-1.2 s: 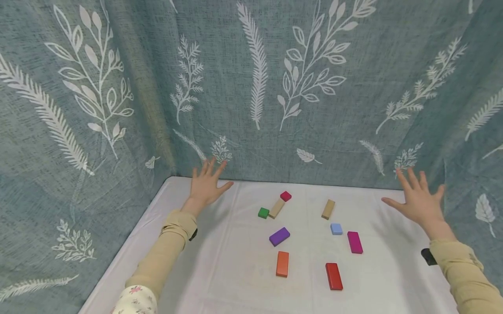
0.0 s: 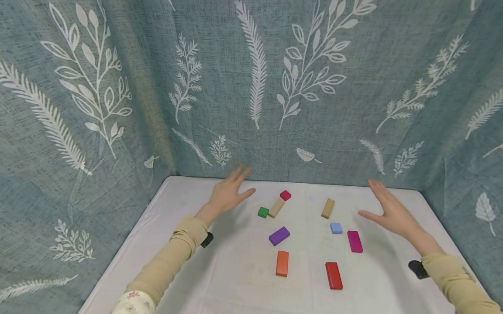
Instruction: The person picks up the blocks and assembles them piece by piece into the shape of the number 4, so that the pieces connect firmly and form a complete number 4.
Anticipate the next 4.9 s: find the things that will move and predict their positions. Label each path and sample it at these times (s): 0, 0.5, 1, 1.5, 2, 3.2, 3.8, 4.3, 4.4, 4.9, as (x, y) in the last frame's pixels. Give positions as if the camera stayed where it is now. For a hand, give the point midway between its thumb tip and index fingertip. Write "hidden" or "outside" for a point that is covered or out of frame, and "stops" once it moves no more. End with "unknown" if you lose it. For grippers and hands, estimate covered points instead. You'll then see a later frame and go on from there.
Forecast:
orange rectangular block: (282, 263) (282, 263) (282, 263) (282, 263) (282, 263) (282, 264) (282, 263) (287, 259) (289, 258) (301, 249)
red rectangular block: (334, 276) (334, 276) (334, 276) (334, 276) (334, 276) (333, 274) (334, 268) (335, 263) (335, 262) (335, 258)
left hand: (243, 177) (251, 184) (262, 196) (274, 216) (275, 241) (273, 260) (272, 260) (277, 256) (280, 255) (291, 247)
right hand: (352, 195) (340, 205) (327, 216) (320, 229) (317, 246) (317, 270) (319, 264) (320, 259) stops

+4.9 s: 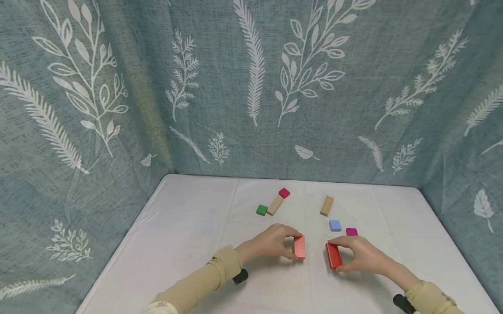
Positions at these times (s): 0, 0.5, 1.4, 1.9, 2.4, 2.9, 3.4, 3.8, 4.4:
orange rectangular block: (299, 247) (307, 244) stops
red rectangular block: (333, 256) (335, 255) (334, 253) (331, 254) (325, 255) (319, 258) (315, 263) stops
left hand: (289, 244) (297, 242) (299, 239) (297, 240) stops
right hand: (319, 252) (320, 251) (319, 250) (317, 251) (311, 253) (304, 257) (301, 261) stops

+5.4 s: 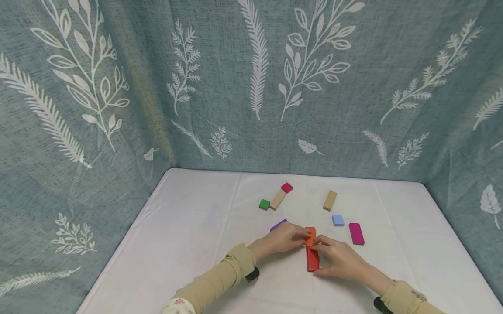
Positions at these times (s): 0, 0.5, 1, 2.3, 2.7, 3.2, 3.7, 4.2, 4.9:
left hand: (298, 237) (299, 238) (305, 244) (305, 248) (305, 248) unknown
right hand: (299, 258) (301, 252) (308, 244) (321, 229) (327, 221) (331, 216) (331, 217) (329, 218) (328, 219)

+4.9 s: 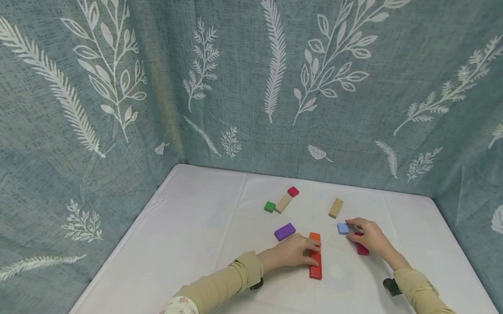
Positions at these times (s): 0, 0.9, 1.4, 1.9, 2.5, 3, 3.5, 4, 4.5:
light blue square block: (343, 229) (343, 230) (342, 224) (338, 220) (330, 216) (324, 214) (319, 217) (319, 223) (317, 227)
right hand: (334, 227) (334, 228) (333, 223) (328, 220) (320, 216) (315, 215) (310, 218) (310, 222) (309, 226)

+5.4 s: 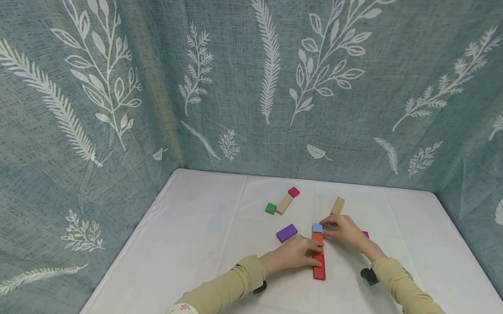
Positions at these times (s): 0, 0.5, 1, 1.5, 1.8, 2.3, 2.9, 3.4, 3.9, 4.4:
magenta rectangular block: (365, 235) (365, 235) (365, 235) (365, 235) (365, 235) (365, 235) (365, 235) (352, 245) (354, 239) (355, 238)
right hand: (309, 226) (308, 227) (309, 226) (314, 223) (321, 221) (334, 224) (350, 233) (351, 239) (347, 239) (347, 237)

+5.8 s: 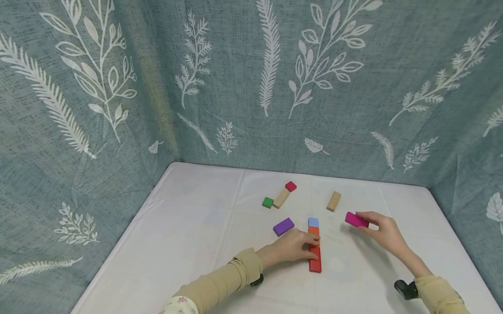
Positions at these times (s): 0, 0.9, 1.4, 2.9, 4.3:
magenta rectangular block: (357, 221) (349, 206) (343, 208) (330, 224) (329, 225)
right hand: (344, 219) (337, 206) (331, 207) (317, 221) (315, 222)

